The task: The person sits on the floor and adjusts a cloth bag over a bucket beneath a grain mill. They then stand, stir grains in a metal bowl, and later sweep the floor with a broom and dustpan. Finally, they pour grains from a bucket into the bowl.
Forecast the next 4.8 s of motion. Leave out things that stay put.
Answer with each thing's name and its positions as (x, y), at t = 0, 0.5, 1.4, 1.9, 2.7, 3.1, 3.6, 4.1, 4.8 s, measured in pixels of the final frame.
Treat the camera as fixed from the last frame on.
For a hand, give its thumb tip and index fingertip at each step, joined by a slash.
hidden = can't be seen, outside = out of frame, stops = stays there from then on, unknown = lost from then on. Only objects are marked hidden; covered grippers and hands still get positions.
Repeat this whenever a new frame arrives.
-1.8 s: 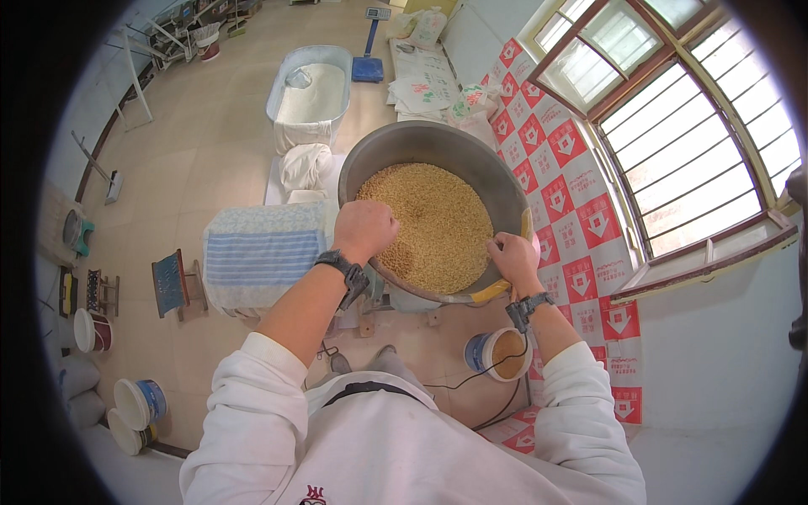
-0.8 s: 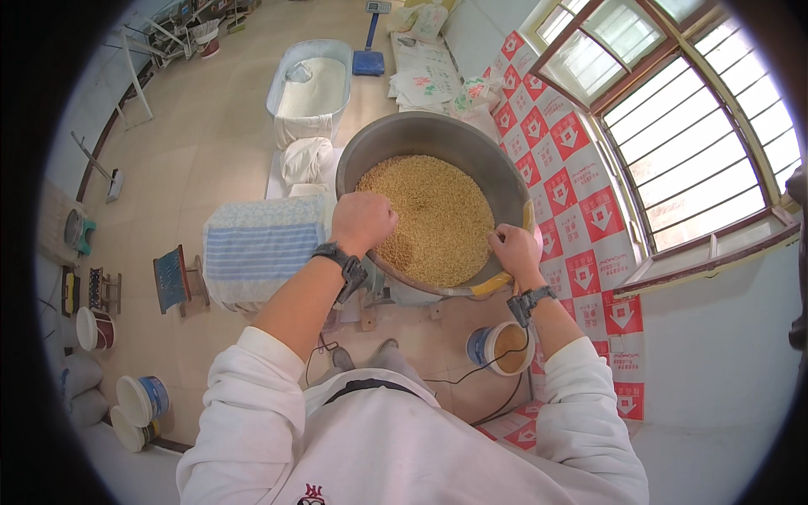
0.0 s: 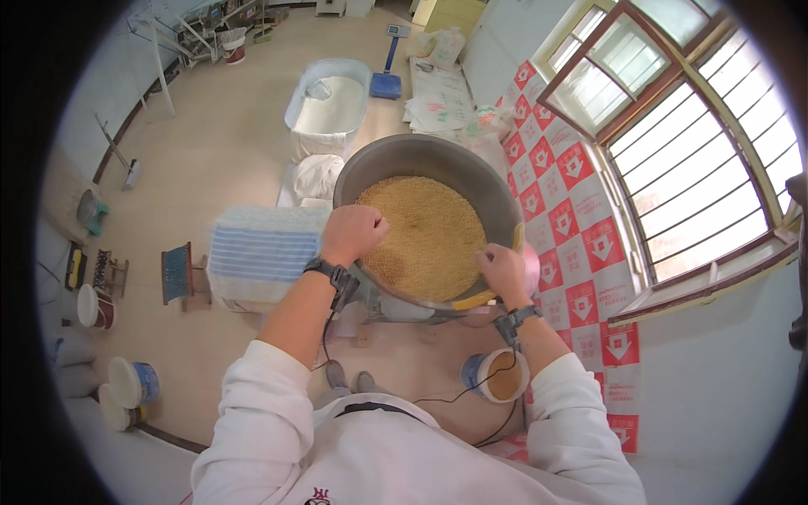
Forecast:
white cloth bag: hidden hidden (233, 280) (233, 280) (233, 280) (238, 277) (252, 280) stops
cream plastic bucket: hidden hidden (228, 279) (228, 279) (228, 279) (228, 279) (228, 279) (228, 279) (245, 285)
left hand: (382, 220)/(371, 228) (340, 286)/(325, 302) (208, 327)/(207, 328) (233, 279)/(241, 280) (234, 311)/(231, 310) (233, 303)/(221, 288) (251, 285)/(250, 283) (251, 284)/(250, 283) (246, 310)/(247, 315)
right hand: (480, 253)/(487, 258) (476, 250)/(480, 254) (470, 252)/(473, 271) (389, 230)/(408, 240) (405, 235)/(422, 245) (435, 267)/(470, 249) (460, 268)/(500, 242) (449, 245)/(490, 251) (450, 236)/(493, 248)

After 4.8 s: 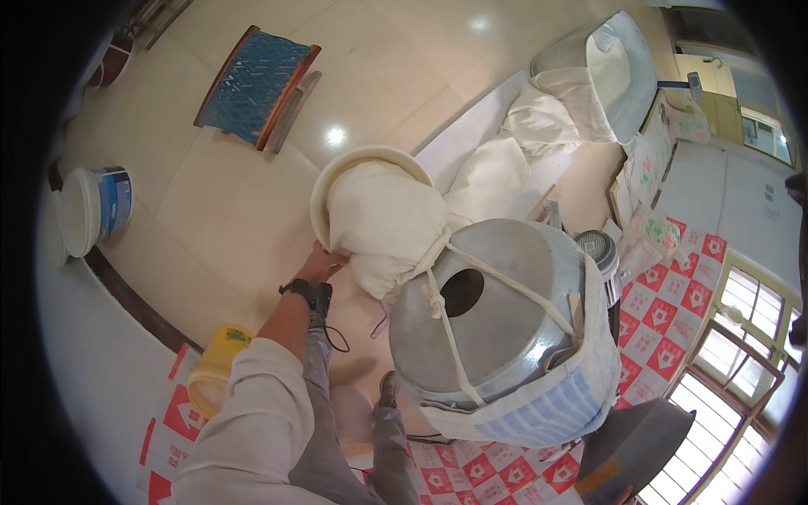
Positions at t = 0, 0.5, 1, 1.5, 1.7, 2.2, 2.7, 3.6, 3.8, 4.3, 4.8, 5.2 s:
left hand: (345, 248)/(334, 239) (339, 241)/(333, 244) (341, 242)/(334, 241) (341, 256)/(333, 242) (325, 258)/(317, 245) (387, 203)/(412, 191) (374, 235)/(373, 233) (379, 238)/(383, 222) (352, 226)/(343, 209) (380, 227)/(383, 226) (352, 245)/(354, 244) (325, 253)/(319, 252)
right hand: (628, 487)/(624, 489) (627, 484)/(621, 489) (617, 489)/(631, 487) (629, 488)/(630, 491) (617, 488)/(628, 488) (605, 494)/(627, 486) (625, 490)/(611, 498) (625, 490)/(617, 493) (628, 491)/(624, 489) (616, 490)/(624, 488) outside/(633, 482) (600, 498)/(634, 485)

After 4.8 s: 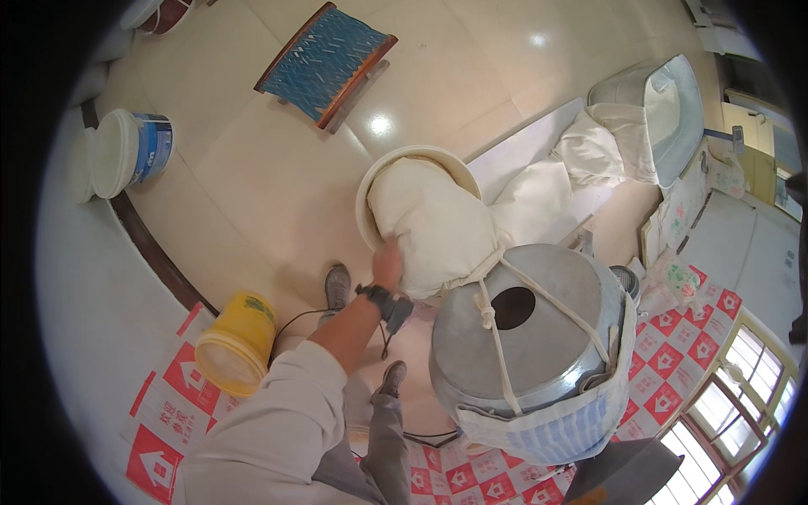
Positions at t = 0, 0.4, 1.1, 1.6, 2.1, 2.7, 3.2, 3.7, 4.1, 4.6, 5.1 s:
left hand: (396, 239)/(398, 238) (367, 242)/(360, 239) (376, 244)/(375, 241) (293, 305)/(290, 305) (250, 358)/(246, 358) (429, 464)/(410, 468) outside (606, 493)/(601, 486) (604, 495)/(600, 488) (606, 499)/(601, 491) (613, 496)/(608, 491)
right hand: outside outside outside (584, 502)/(604, 494) (598, 503)/(595, 499) outside (598, 500)/(597, 496) stops

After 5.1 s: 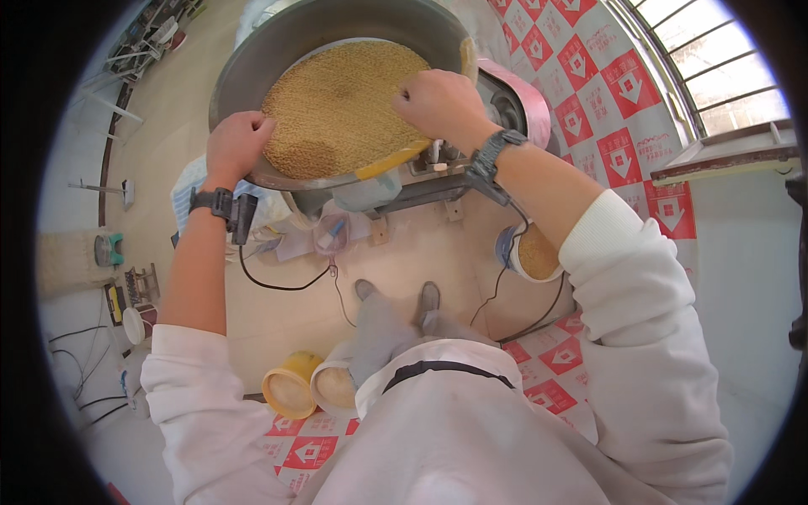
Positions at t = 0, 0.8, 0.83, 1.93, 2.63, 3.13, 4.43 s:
left hand: (267, 121)/(260, 134) (261, 123)/(248, 138) (261, 123)/(248, 138) (261, 121)/(248, 137) (258, 118)/(243, 135) (266, 122)/(257, 134) (279, 121)/(273, 131)

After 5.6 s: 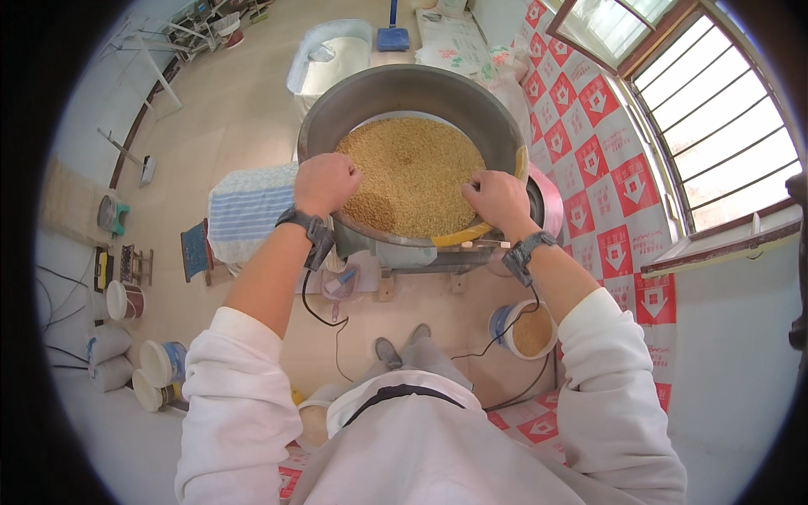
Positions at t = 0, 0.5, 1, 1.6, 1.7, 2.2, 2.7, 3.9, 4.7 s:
left hand: (354, 169)/(344, 177) (354, 170)/(345, 176) (355, 168)/(345, 175) (355, 169)/(344, 175) (355, 169)/(345, 175) (355, 170)/(345, 175) (363, 174)/(356, 177) (200, 407)/(208, 415) (147, 364)/(149, 371)
right hand: (469, 186)/(476, 191) (472, 188)/(477, 190) (472, 187)/(478, 190) (472, 185)/(478, 190) (472, 185)/(478, 190) (471, 185)/(477, 188) (475, 188)/(483, 190) (449, 207)/(449, 218) (211, 288)/(219, 284)

